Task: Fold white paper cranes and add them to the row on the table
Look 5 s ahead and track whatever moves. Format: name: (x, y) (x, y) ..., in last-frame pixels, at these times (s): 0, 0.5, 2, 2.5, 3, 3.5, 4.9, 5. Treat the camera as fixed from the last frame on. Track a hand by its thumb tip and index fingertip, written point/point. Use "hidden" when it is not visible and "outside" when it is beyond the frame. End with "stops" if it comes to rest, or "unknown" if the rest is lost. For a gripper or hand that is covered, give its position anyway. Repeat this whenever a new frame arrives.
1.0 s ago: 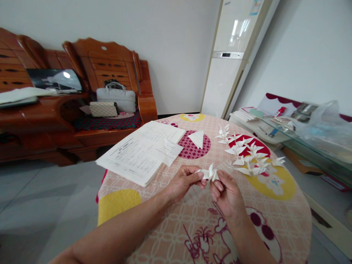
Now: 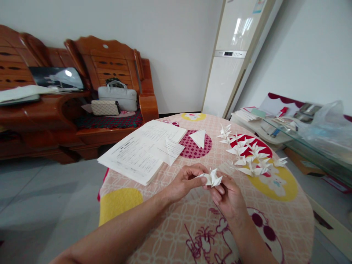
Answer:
white paper crane: (212, 179) (210, 179) (210, 178) (213, 176) (215, 176) (212, 176) (213, 171) (213, 170)
left hand: (209, 180)/(208, 189) (207, 180)/(204, 188) (208, 175)/(207, 185) (209, 178)/(207, 186) (211, 180)/(211, 187) (206, 177)/(208, 186) (207, 175)/(207, 178) (207, 175)/(207, 178)
right hand: (218, 174)/(220, 183) (217, 174)/(219, 184) (217, 172)/(216, 184) (218, 173)/(218, 186) (219, 171)/(222, 195) (219, 175)/(222, 193) (222, 173)/(220, 181) (221, 173)/(221, 183)

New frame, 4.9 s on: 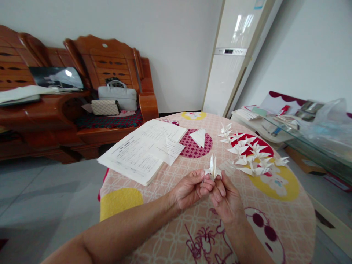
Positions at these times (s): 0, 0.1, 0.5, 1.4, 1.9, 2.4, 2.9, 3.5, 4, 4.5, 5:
left hand: (207, 175)/(207, 178) (207, 175)/(208, 178) (208, 175)/(207, 178) (205, 176)/(203, 182) (202, 173)/(203, 180) (207, 173)/(207, 179) (204, 175)/(206, 179) (210, 181)/(206, 173) (211, 183)/(204, 175) (211, 182)/(207, 173) (212, 185)/(205, 181)
right hand: (222, 173)/(220, 181) (222, 173)/(221, 183) (221, 174)/(220, 184) (222, 175)/(220, 186) (225, 174)/(222, 183) (219, 173)/(217, 188) (216, 174)/(212, 186) (218, 172)/(215, 185) (219, 172)/(219, 185) (221, 178)/(218, 173) (221, 178)/(219, 174)

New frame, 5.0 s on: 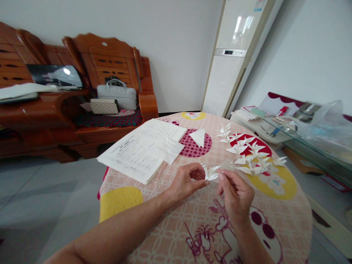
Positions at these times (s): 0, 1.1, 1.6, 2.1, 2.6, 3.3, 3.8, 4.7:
left hand: (212, 184)/(205, 180) (212, 185)/(208, 179) (213, 186)/(207, 178) (215, 186)/(209, 181) (215, 185)/(209, 179) (213, 181)/(207, 174) (207, 177)/(205, 168) (208, 177)/(204, 184)
right hand: (221, 177)/(218, 173) (225, 175)/(222, 180) (222, 174)/(221, 175) (223, 173)/(221, 177) (234, 171)/(224, 171) (224, 176)/(224, 168) (220, 172)/(212, 177) (218, 172)/(216, 179)

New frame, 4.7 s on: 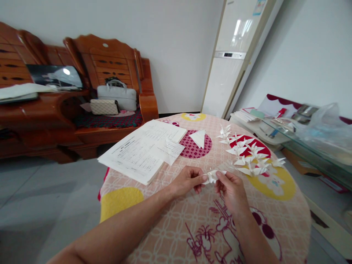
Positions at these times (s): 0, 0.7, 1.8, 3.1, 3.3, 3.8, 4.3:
white paper crane: (212, 177) (211, 180) (211, 173) (206, 177) (204, 176) (204, 174) (206, 173)
left hand: (209, 178)/(204, 185) (209, 177)/(206, 185) (207, 176)/(207, 182) (201, 183)/(204, 185) (199, 180)/(201, 185) (197, 181)/(201, 183) (202, 177)/(206, 182)
right hand: (218, 172)/(216, 179) (215, 177)/(216, 183) (218, 176)/(215, 186) (213, 179)/(209, 172) (211, 180)/(207, 172) (212, 179)/(207, 178) (211, 179)/(205, 181)

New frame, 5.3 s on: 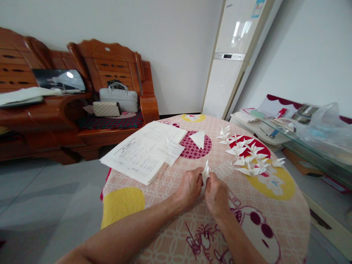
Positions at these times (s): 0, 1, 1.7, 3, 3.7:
white paper crane: (206, 173) (206, 172) (208, 172) (214, 171) (205, 167)
left hand: (200, 176)/(206, 182) (202, 176)/(208, 180) (199, 177)/(208, 181) (201, 171)/(206, 161) (201, 167)/(197, 172)
right hand: (211, 179)/(206, 180) (211, 179)/(205, 183) (213, 179)/(208, 184) (219, 174)/(214, 172) (219, 177)/(215, 168)

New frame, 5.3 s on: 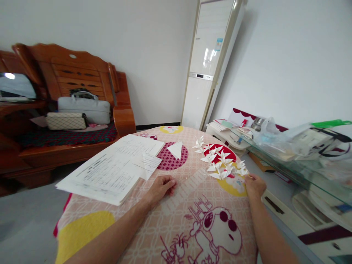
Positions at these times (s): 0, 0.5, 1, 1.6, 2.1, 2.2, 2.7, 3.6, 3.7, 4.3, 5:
small square of printed white paper: (146, 166) (146, 166) (146, 166) (146, 163) (178, 210) (177, 211) (187, 211) (185, 200) stops
left hand: (178, 181)/(175, 188) (179, 192)/(176, 197) (169, 196)/(171, 197) (145, 173)/(151, 173) (197, 225)/(194, 226) (198, 229)/(195, 228) (182, 231)/(192, 202) (179, 209)/(179, 212) (179, 206)/(178, 207) (173, 197)/(176, 185) (173, 196)/(176, 187)
right hand: (247, 175)/(246, 174) (196, 216)/(196, 225) (196, 212)/(198, 222) (196, 213)/(199, 223) (199, 209)/(198, 218) (197, 213)/(196, 212) (199, 199)/(196, 193) (196, 211)/(195, 205) (196, 210)/(197, 211) (196, 200)/(200, 207) (197, 198)/(200, 206)

